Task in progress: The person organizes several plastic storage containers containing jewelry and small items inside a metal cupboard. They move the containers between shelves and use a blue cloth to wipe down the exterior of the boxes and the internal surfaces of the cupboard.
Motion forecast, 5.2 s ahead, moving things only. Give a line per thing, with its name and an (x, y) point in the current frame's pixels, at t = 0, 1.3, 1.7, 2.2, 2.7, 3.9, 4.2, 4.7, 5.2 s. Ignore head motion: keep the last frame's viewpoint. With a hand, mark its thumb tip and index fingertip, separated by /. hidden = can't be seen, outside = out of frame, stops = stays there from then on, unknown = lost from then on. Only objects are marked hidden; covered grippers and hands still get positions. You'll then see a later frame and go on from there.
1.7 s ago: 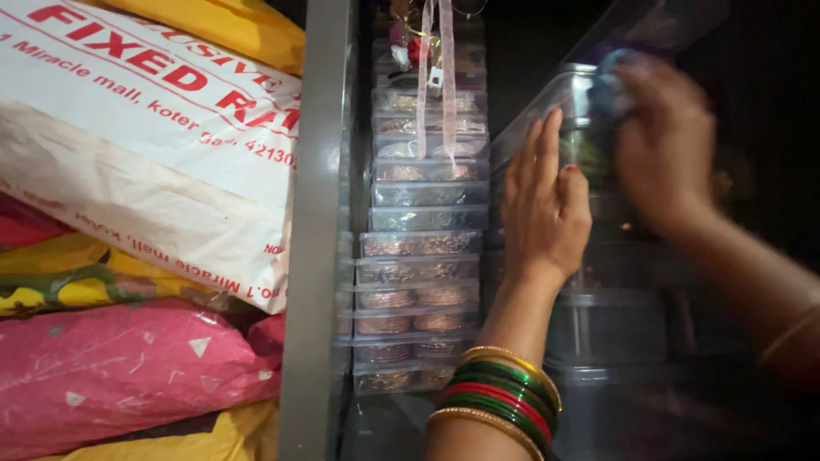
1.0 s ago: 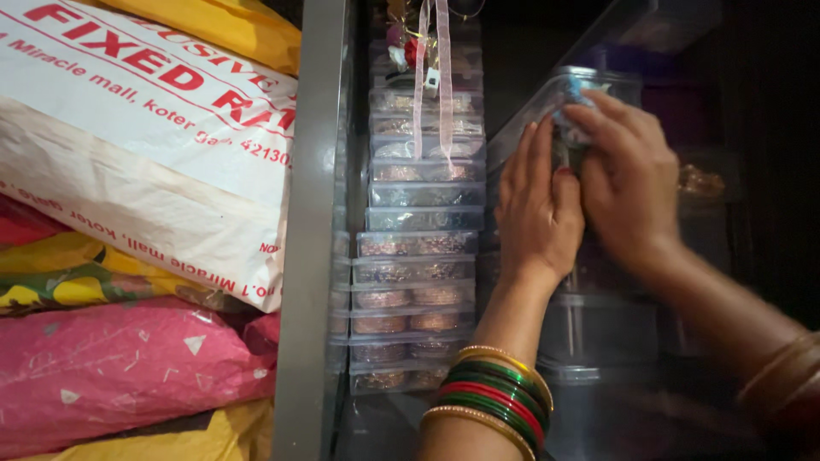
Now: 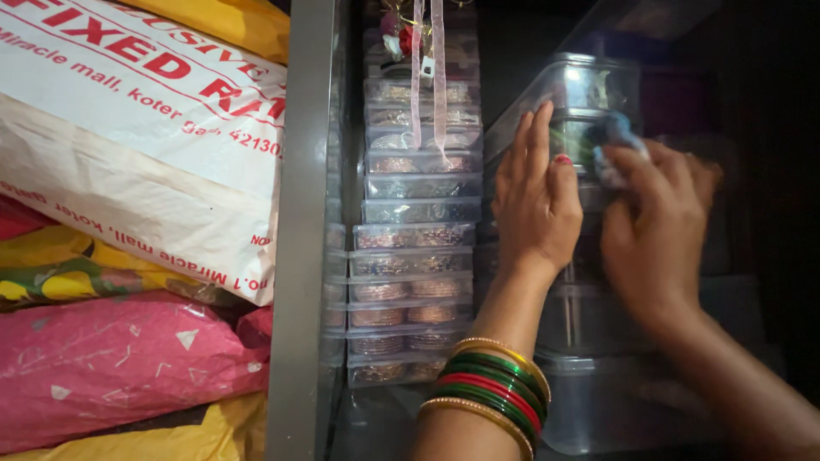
small blue and white cloth: (618, 149) (598, 210) (628, 215) (628, 246) (626, 263) (622, 264) (580, 296) (570, 322) (576, 304)
left hand: (562, 162)/(541, 106) (563, 171)/(542, 116) (565, 175)/(534, 122) (570, 183)/(515, 156) (569, 204)/(510, 180) (579, 205)/(507, 179) (581, 208)/(509, 181) (587, 229)/(501, 201) (584, 232)/(499, 208)
right hand: (633, 208)/(615, 163) (595, 252)/(592, 228) (633, 256)/(624, 229) (630, 269)/(639, 251) (624, 277)/(622, 273) (638, 283)/(625, 274) (606, 316)/(593, 308) (592, 343)/(578, 335) (599, 331)/(586, 324)

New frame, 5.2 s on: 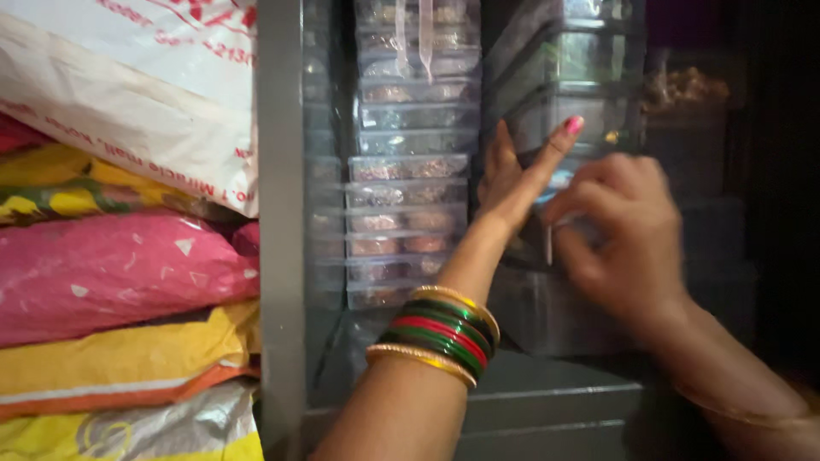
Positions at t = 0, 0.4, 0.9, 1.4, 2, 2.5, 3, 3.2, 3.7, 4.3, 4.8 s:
small blue and white cloth: (553, 199) (630, 158) (630, 149) (642, 144) (674, 137) (667, 141) (593, 163) (700, 150) (674, 145) (683, 147) (672, 154)
left hand: (570, 129)/(492, 118) (573, 123)/(493, 115) (572, 121)/(494, 114) (574, 123)/(496, 116) (575, 118)/(494, 113) (578, 117)/(497, 112) (578, 117)/(502, 116) (579, 115)/(501, 114) (580, 118)/(504, 113) (588, 119)/(505, 88) (619, 147)/(622, 66)
right hand: (576, 224)/(561, 216) (629, 177)/(623, 165) (624, 171)/(622, 153) (639, 167)/(641, 148) (672, 175)/(673, 145) (675, 181)/(670, 152) (613, 199)/(604, 170) (697, 179)/(693, 155) (674, 183)/(666, 153) (687, 180)/(673, 157) (656, 177)/(693, 121)

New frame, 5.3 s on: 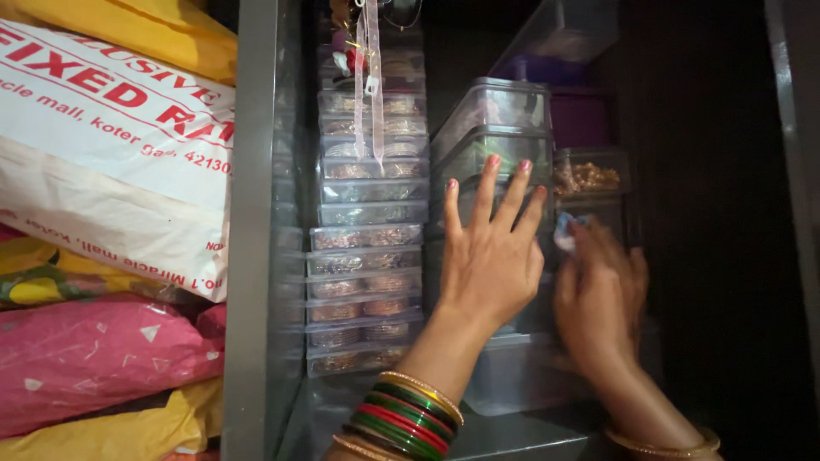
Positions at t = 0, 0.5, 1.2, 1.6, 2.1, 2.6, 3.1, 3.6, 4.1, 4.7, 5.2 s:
small blue and white cloth: (569, 232) (572, 250) (578, 241) (576, 249) (578, 251) (560, 295) (558, 305) (524, 239) (524, 247) (480, 274) (469, 285)
left hand: (534, 241)/(538, 185) (555, 252)/(557, 192) (563, 257)/(565, 207) (558, 257)/(560, 206) (556, 263)/(562, 209) (538, 270)/(542, 207) (535, 247)/(533, 197) (547, 242)/(514, 182) (509, 225)/(468, 191) (448, 217)/(464, 202) (428, 223)/(461, 211)
right hand: (575, 263)/(578, 227) (575, 263)/(571, 217) (596, 266)/(588, 245) (587, 273)/(587, 253) (590, 271)/(592, 253) (556, 315)/(560, 289) (542, 315)/(547, 284) (521, 282)/(525, 242) (537, 283)/(516, 235) (508, 308)/(486, 279) (499, 306)/(473, 274)

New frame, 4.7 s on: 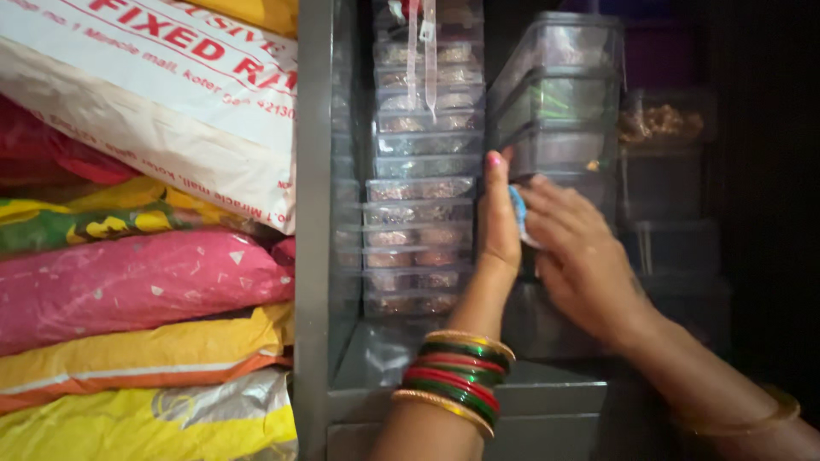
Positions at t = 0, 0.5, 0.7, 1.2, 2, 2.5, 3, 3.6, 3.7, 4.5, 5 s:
small blue and white cloth: (521, 215) (511, 225) (518, 253) (529, 284) (561, 272) (564, 261) (575, 217) (532, 172) (530, 163) (530, 142) (533, 100)
left hand: (493, 161)/(513, 149) (473, 166)/(510, 158) (463, 164)/(506, 158) (487, 166)/(509, 157) (514, 174)/(513, 162) (521, 175)/(512, 161) (508, 173)/(512, 159) (487, 171)/(512, 159) (488, 168)/(508, 158) (488, 173)/(507, 164) (504, 167)/(511, 145)
right hand: (548, 249)/(527, 219) (540, 246)/(514, 214) (541, 280)/(516, 252) (563, 299)/(529, 284) (585, 269)/(564, 263) (592, 263)/(570, 246) (594, 225)/(586, 209) (565, 193)/(535, 168) (557, 183)/(534, 149) (558, 158)/(529, 119) (555, 130)/(532, 88)

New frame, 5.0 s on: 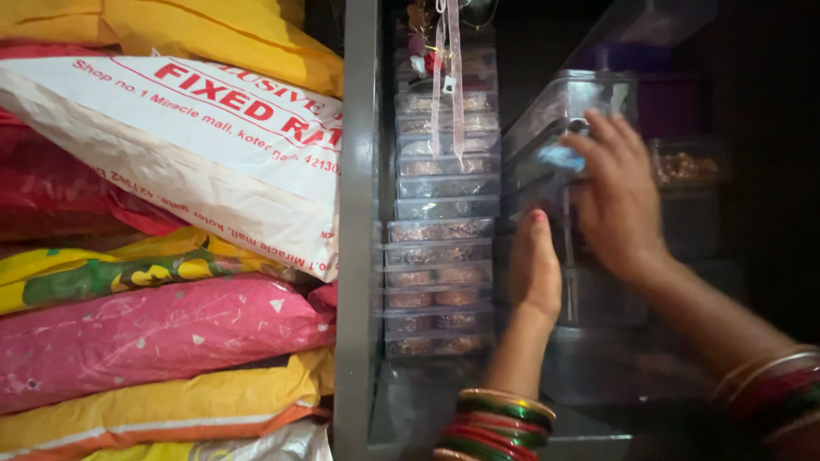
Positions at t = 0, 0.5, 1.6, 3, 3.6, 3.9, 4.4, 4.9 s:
small blue and white cloth: (562, 155) (563, 141) (586, 143) (639, 166) (667, 160) (645, 167) (647, 156) (589, 108)
left hand: (534, 215)/(536, 192) (541, 217)/(538, 193) (553, 223)/(537, 196) (590, 238)/(574, 180) (617, 248)/(600, 187) (609, 249)/(597, 190) stops
right hand: (584, 181)/(562, 144) (591, 160)/(563, 136) (610, 164)/(587, 134) (632, 206)/(626, 163) (658, 203)/(671, 150) (649, 208)/(655, 158) (661, 189)/(657, 138) (609, 159)/(588, 120)

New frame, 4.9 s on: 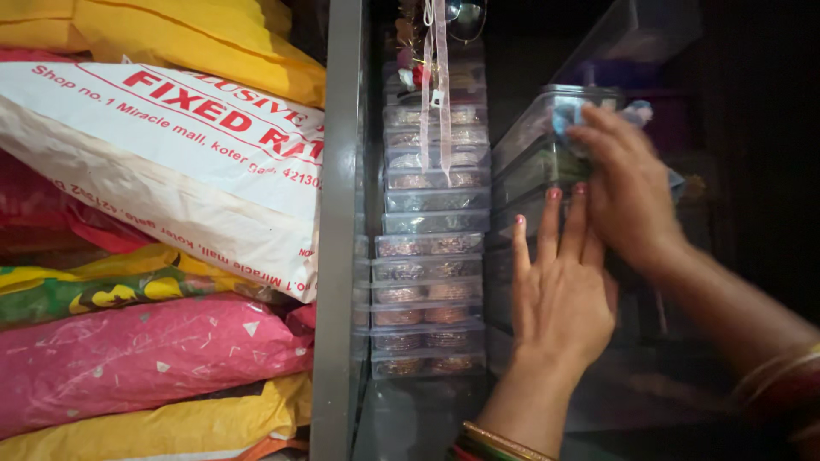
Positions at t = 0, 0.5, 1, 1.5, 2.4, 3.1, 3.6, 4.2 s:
small blue and white cloth: (579, 120) (606, 114) (616, 97) (630, 109) (624, 100) (634, 129) (640, 184) (647, 176)
left hand: (603, 266)/(590, 204) (600, 215)/(590, 167) (602, 189)/(588, 123) (613, 187)/(586, 117) (623, 194)/(587, 124) (619, 192)/(598, 128) (611, 196)/(594, 137) (608, 201)/(615, 155)
right hand: (601, 172)/(579, 132) (621, 147)/(615, 111) (632, 117)/(637, 83) (649, 114)/(640, 94) (642, 118)/(639, 108) (647, 149)/(651, 121) (647, 210)/(650, 191) (637, 216)/(641, 182)

